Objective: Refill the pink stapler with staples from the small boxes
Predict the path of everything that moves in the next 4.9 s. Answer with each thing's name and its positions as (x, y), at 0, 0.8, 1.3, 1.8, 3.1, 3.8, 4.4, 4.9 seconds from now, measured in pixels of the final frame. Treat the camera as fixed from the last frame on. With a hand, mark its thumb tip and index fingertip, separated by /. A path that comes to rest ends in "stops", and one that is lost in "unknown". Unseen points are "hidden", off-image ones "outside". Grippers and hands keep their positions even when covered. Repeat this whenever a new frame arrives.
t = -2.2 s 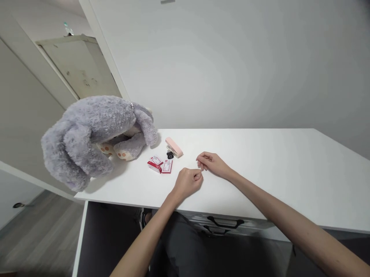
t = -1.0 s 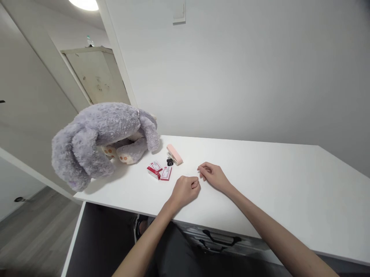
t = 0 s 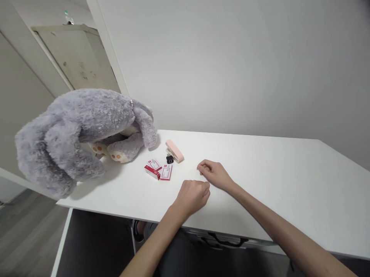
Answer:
pink stapler: (175, 151) (190, 152) (209, 154) (209, 151) (212, 152) (218, 156) stops
left hand: (204, 190)/(203, 198) (203, 188)/(200, 195) (199, 164)/(199, 161) (199, 156)/(195, 149) (203, 154)/(204, 153) (213, 160)/(213, 163) (216, 162)/(208, 167) (216, 164)/(206, 168)
right hand: (199, 167)/(199, 172) (195, 158)/(200, 162) (217, 158)/(216, 155) (219, 156)/(216, 152) (218, 158)/(218, 150) (214, 160)/(216, 157) stops

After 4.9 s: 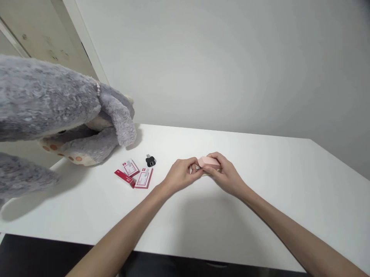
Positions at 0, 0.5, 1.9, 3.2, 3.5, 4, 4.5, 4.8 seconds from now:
red and white staple box: (125, 178) (125, 178) (125, 178) (125, 178) (125, 178) (125, 178) (122, 180) (116, 180)
left hand: (205, 170)/(193, 175) (207, 169)/(197, 176) (207, 174)/(204, 169) (200, 167)/(198, 158) (199, 163)/(195, 150) (180, 170)/(178, 159) (128, 187)/(107, 174) (123, 187)/(96, 177)
right hand: (204, 166)/(206, 162) (205, 165)/(206, 161) (214, 157)/(210, 155) (231, 150)/(229, 149) (221, 158)/(218, 158) (208, 180)/(205, 181) (208, 179)/(206, 181) (203, 192)/(199, 194)

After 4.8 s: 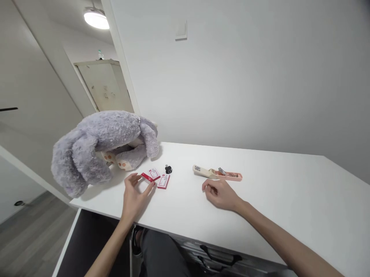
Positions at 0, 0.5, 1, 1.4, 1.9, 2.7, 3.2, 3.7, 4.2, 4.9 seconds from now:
red and white staple box: (164, 181) (164, 181) (164, 181) (164, 181) (164, 181) (165, 181) (173, 186) (198, 187) (201, 188) (194, 179)
red and white staple box: (148, 178) (146, 180) (137, 179) (142, 179) (143, 177) (147, 173) stops
left hand: (153, 183)/(137, 174) (150, 181)/(136, 177) (135, 177)/(130, 178) (152, 180)/(142, 169) (158, 175)/(151, 165) (166, 184)/(166, 173) (180, 194)/(172, 175) (206, 201)/(199, 175) (200, 188)/(194, 178) (193, 176)/(189, 174)
right hand: (209, 192)/(205, 194) (207, 193)/(204, 195) (207, 193)/(203, 195) (207, 192)/(203, 194) (207, 192)/(203, 193) (207, 191)/(203, 193) (203, 191)/(200, 193) (199, 185)/(198, 189) (201, 182)/(199, 189) (202, 181)/(200, 182)

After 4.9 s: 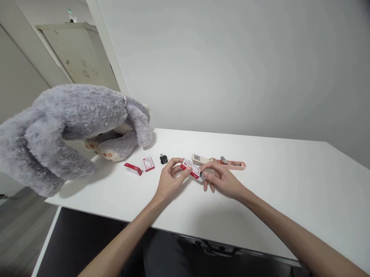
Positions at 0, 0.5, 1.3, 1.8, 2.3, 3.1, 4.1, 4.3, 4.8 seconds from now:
red and white staple box: (191, 169) (191, 169) (183, 164) (185, 164) (186, 165) (182, 163) (159, 168) (158, 168) (156, 167)
strip of metal staples: hidden hidden (203, 171) (199, 184) (200, 181) (201, 181) (216, 167) (220, 162) (233, 146)
left hand: (192, 168)/(186, 165) (193, 169)/(185, 165) (182, 160)/(174, 158) (184, 162)/(177, 157) (185, 163)/(177, 157) (179, 161)/(178, 153) (163, 173)/(160, 160) (166, 174)/(167, 163) (197, 161)/(192, 152)
right hand: (202, 173)/(200, 173) (202, 175)/(201, 174) (204, 174)/(204, 178) (202, 187)/(199, 185) (202, 182)/(197, 173) (202, 183)/(201, 177) (217, 164)/(213, 163) (225, 155)/(218, 153) (235, 144)/(233, 145)

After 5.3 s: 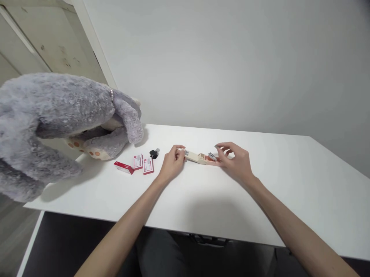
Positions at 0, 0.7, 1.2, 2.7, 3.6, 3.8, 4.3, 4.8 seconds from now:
strip of metal staples: (217, 146) (210, 154) (216, 150) (218, 145) (217, 144) (217, 146) (212, 151) (210, 153)
right hand: (219, 150)/(216, 149) (213, 156)/(210, 156) (217, 151)/(216, 154) (220, 145)/(216, 149) (221, 145)/(214, 144) (220, 145)/(213, 147) (214, 152)/(210, 151) (213, 154)/(210, 156)

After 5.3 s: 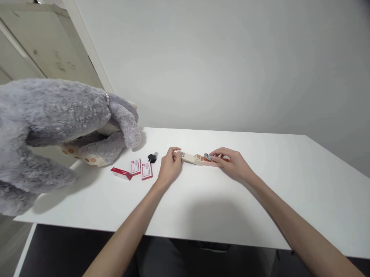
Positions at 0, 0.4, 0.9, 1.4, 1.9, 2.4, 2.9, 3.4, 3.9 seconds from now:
pink stapler: (202, 160) (202, 160) (202, 159) (200, 155) (211, 158) (209, 159) (209, 161) (209, 164) (215, 173)
left hand: (180, 153)/(182, 151) (181, 152)/(181, 151) (180, 152)/(181, 151) (177, 150)/(178, 150) (196, 160)/(193, 157) (201, 166)/(197, 161) (201, 168)/(198, 162) (197, 176)/(195, 162) (150, 182)/(147, 169)
right hand: (212, 157)/(210, 158) (213, 156)/(211, 158) (209, 159)/(207, 158) (215, 157)/(216, 152) (216, 151)/(216, 144) (211, 156)/(210, 152) (208, 162)/(206, 157) (207, 165)/(206, 160) (214, 175)/(213, 167)

